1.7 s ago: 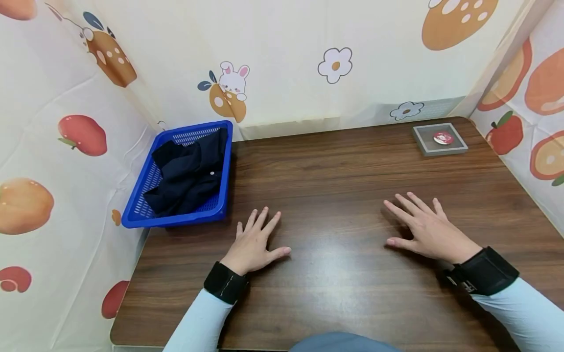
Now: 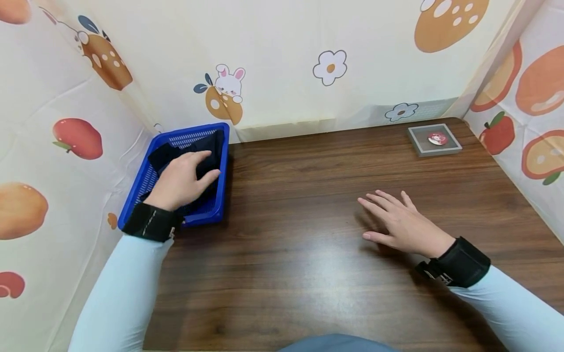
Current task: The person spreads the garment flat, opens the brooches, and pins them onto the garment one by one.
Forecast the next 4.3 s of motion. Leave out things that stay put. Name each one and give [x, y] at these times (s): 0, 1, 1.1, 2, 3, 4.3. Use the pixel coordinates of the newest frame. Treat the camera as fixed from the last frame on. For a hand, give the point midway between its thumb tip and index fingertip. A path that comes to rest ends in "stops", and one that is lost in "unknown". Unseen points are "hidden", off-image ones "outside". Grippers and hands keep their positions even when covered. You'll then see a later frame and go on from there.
navy button-up shirt: [201, 168] [201, 168] [201, 168] [200, 149] stops
left hand: [214, 161] [200, 164] [203, 166] [204, 180] [200, 173] [181, 159]

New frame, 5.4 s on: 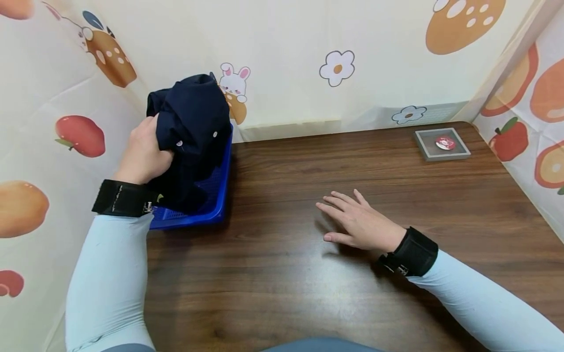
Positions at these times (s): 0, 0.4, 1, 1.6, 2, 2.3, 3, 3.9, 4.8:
navy button-up shirt: [191, 137] [199, 113] [252, 92] [302, 129] [319, 165] [324, 187] [320, 198] [324, 203] [316, 209]
left hand: [165, 133] [170, 116] [217, 102] [271, 133] [294, 167] [299, 189] [306, 203] [314, 216] [295, 190]

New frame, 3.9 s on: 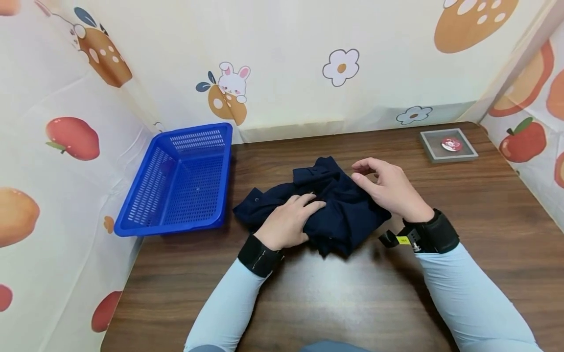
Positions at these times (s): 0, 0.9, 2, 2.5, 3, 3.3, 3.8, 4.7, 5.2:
navy button-up shirt: [328, 207] [319, 214] [319, 216] [319, 216] [318, 216] [318, 215] [322, 213] [325, 217] [323, 218]
left hand: [318, 221] [298, 195] [290, 201] [293, 202] [286, 198] [281, 193] [274, 188] [295, 199] [282, 207]
right hand: [354, 172] [342, 185] [350, 201] [347, 207] [346, 203] [350, 200] [353, 192] [374, 164] [367, 167]

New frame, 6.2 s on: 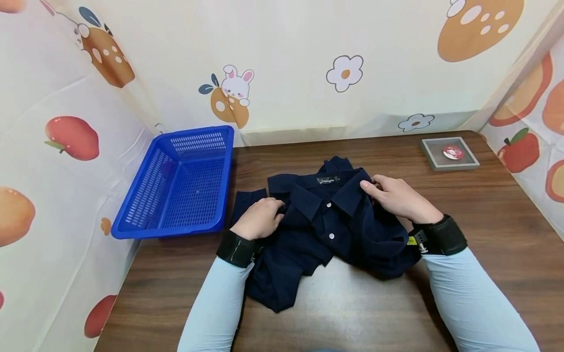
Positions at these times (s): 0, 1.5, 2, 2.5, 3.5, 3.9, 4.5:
navy button-up shirt: [324, 225] [326, 257] [337, 256] [339, 253] [340, 242] [341, 205] [360, 198]
left hand: [284, 211] [286, 239] [275, 218] [268, 212] [264, 175] [241, 145] [228, 158]
right hand: [368, 189] [377, 252] [395, 242] unknown

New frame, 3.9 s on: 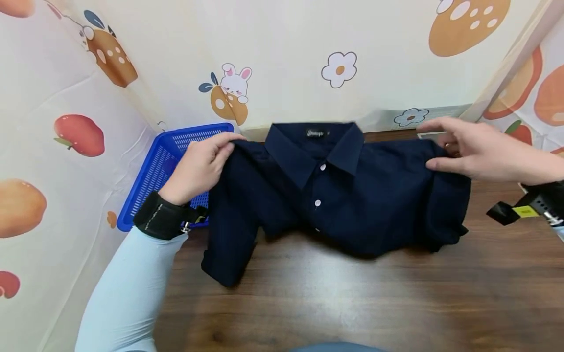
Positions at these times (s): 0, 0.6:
navy button-up shirt: [333, 196] [349, 188]
left hand: [238, 140] [224, 151]
right hand: [426, 153] [492, 133]

